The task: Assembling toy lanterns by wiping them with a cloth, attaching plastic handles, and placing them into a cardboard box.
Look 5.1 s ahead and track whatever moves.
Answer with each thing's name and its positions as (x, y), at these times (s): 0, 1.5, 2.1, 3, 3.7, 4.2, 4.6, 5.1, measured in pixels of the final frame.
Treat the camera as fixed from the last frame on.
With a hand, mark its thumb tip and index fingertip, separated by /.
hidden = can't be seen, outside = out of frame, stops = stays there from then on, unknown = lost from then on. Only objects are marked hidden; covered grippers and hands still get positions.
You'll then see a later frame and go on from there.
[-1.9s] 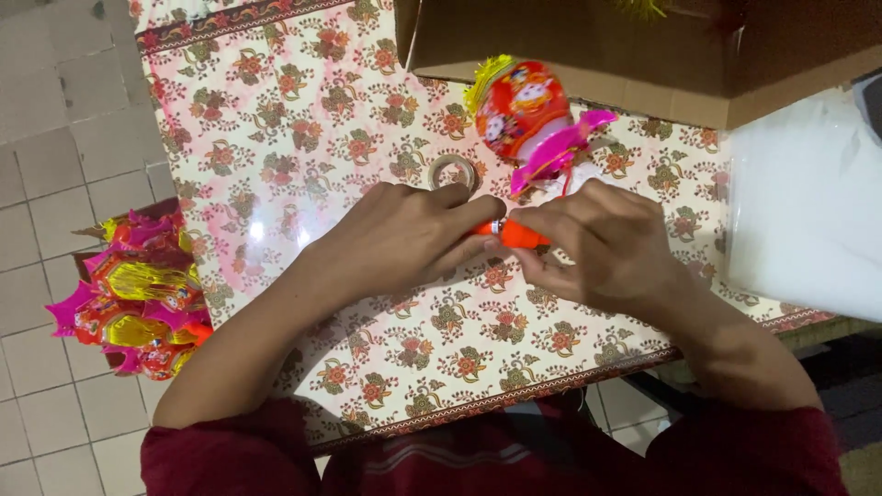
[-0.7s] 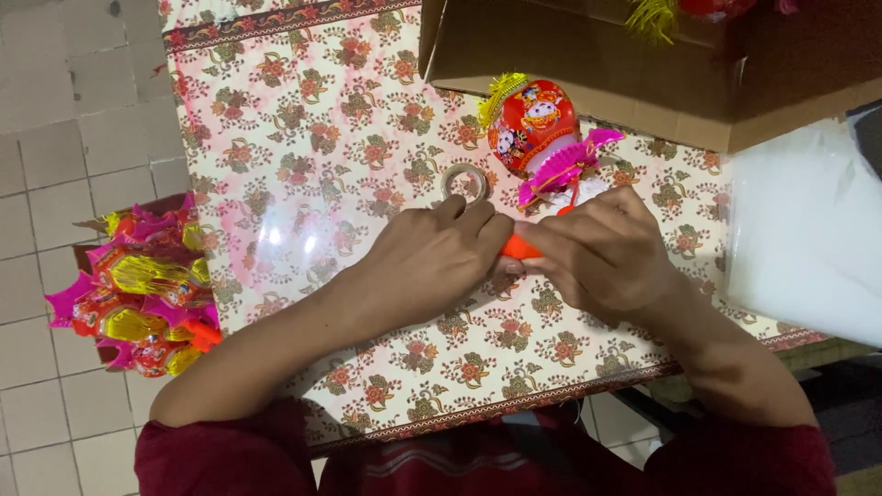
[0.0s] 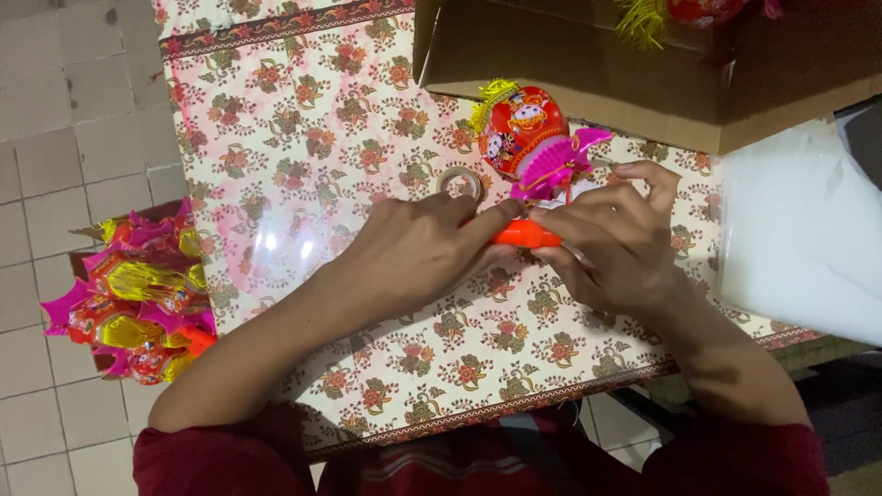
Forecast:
red toy lantern with pink roof: (531, 138) (531, 138) (531, 138) (531, 138) (526, 117) (551, 140) (544, 149) (538, 149)
orange plastic handle tube: (499, 234) (497, 198) (492, 206) (501, 228) (437, 112) (453, 135) (450, 122) (464, 129)
left hand: (506, 256)/(505, 217) (490, 202)/(482, 190) (495, 200)/(482, 195) (520, 220)/(483, 234) (443, 127)/(457, 103) (445, 136)/(466, 107) (440, 122)/(469, 103) (451, 138)/(473, 109)
right hand: (539, 244)/(535, 213) (552, 219)/(559, 185) (550, 222)/(555, 195) (553, 240)/(549, 239) (528, 188)/(563, 91) (584, 144)/(562, 129) (571, 153)/(548, 114) (564, 154)/(548, 116)

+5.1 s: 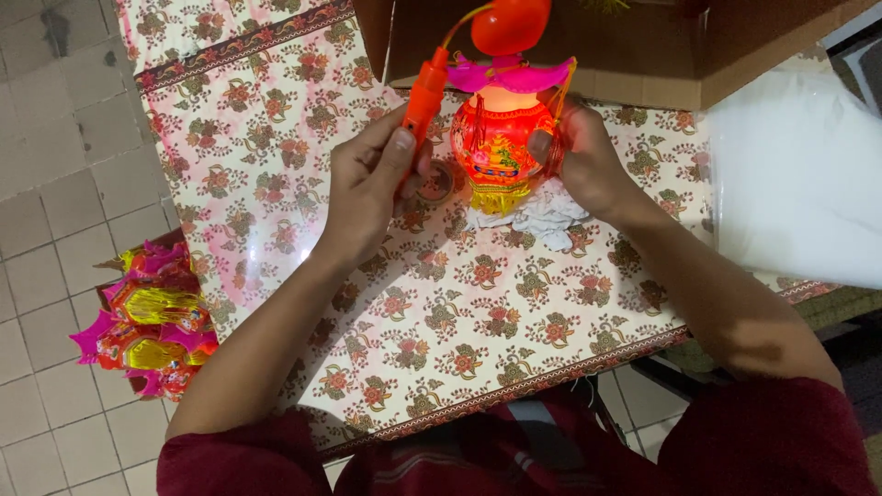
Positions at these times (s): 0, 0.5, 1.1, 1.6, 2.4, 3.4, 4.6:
red toy lantern with pink roof: (503, 131) (503, 138) (509, 127) (567, 67) (623, 100) stops
orange plastic handle tube: (418, 121) (423, 135) (408, 120) (382, 120) (462, 191) (469, 195) (466, 199)
left hand: (404, 133)/(425, 100) (413, 143)/(439, 123) (400, 137)/(417, 98) (407, 124)/(392, 94) (468, 192)/(459, 173) (468, 204)/(459, 183) (465, 198)/(462, 182)
right hand: (527, 133)/(513, 96) (523, 145)/(506, 107) (524, 134)/(517, 96) (524, 112)/(599, 22) (513, 177)/(510, 142) (484, 205)/(490, 173) (484, 207)/(499, 200)

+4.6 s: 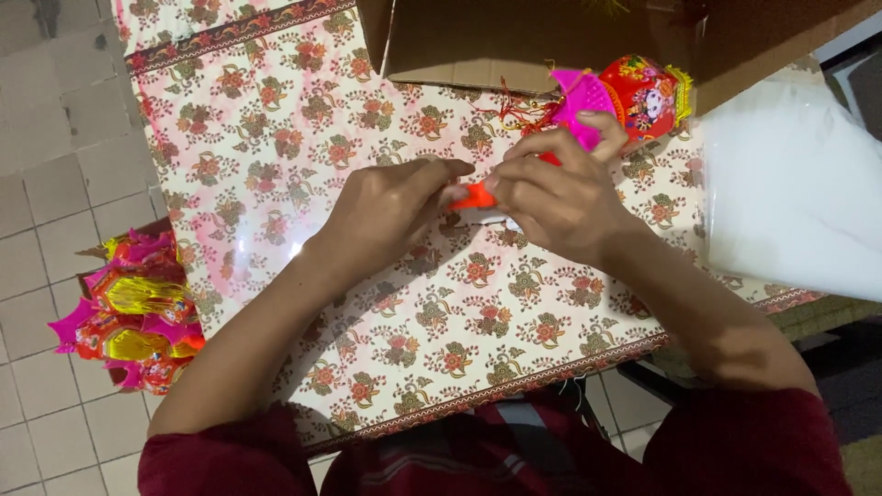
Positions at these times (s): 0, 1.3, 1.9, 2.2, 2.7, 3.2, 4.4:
orange plastic handle tube: (462, 197) (440, 188) (437, 202) (376, 153) (410, 176) (363, 115) (431, 179)
blue and white battery: hidden (473, 178) (472, 199) (448, 183) (436, 187) (426, 191) hidden
left hand: (460, 196)/(458, 180) (450, 167)/(454, 172) (447, 188)/(448, 186) (380, 135)/(386, 137) (451, 185)/(442, 191) (357, 97)/(358, 108) (433, 190)/(442, 179)
right hand: (479, 205)/(495, 198) (492, 200)/(484, 165) (483, 203)/(480, 181) (465, 186)/(465, 174) (447, 200)/(451, 157) (477, 172)/(467, 144) (486, 187)/(482, 167)

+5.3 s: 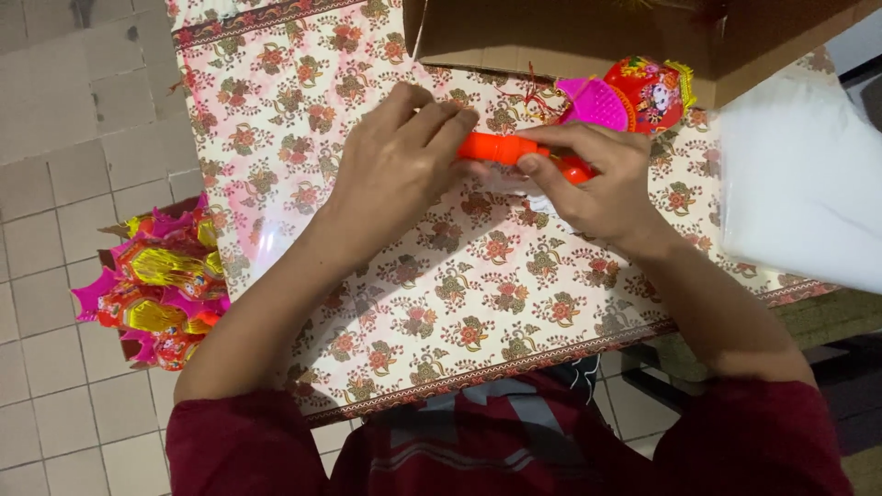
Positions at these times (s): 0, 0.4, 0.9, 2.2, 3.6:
red toy lantern with pink roof: (634, 98) (634, 98) (634, 98) (634, 98) (534, 103)
orange plastic handle tube: (471, 146) (480, 147) (482, 146) (490, 151) (453, 126)
left hand: (485, 164)/(466, 125) (482, 152)/(476, 124) (490, 148)/(467, 133) (498, 148)/(490, 131) (508, 138)/(468, 53)
right hand: (523, 161)/(522, 136) (530, 154)/(526, 136) (536, 152)/(535, 132) (543, 151)/(534, 138) (602, 94)/(576, 126)

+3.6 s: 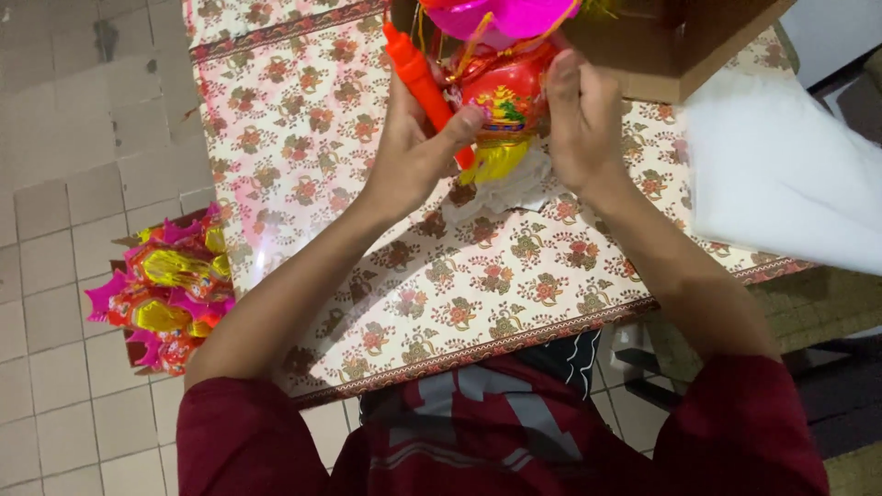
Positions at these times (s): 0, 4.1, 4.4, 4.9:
red toy lantern with pink roof: (504, 85) (188, 294) (185, 290) (175, 286)
left hand: (477, 107)/(444, 43) (211, 289)/(160, 294) (214, 284)/(160, 291) (205, 278)/(147, 285)
right hand: (558, 69)/(544, 108) (181, 285)/(181, 286) (178, 275)/(184, 278) (181, 270)/(178, 269)

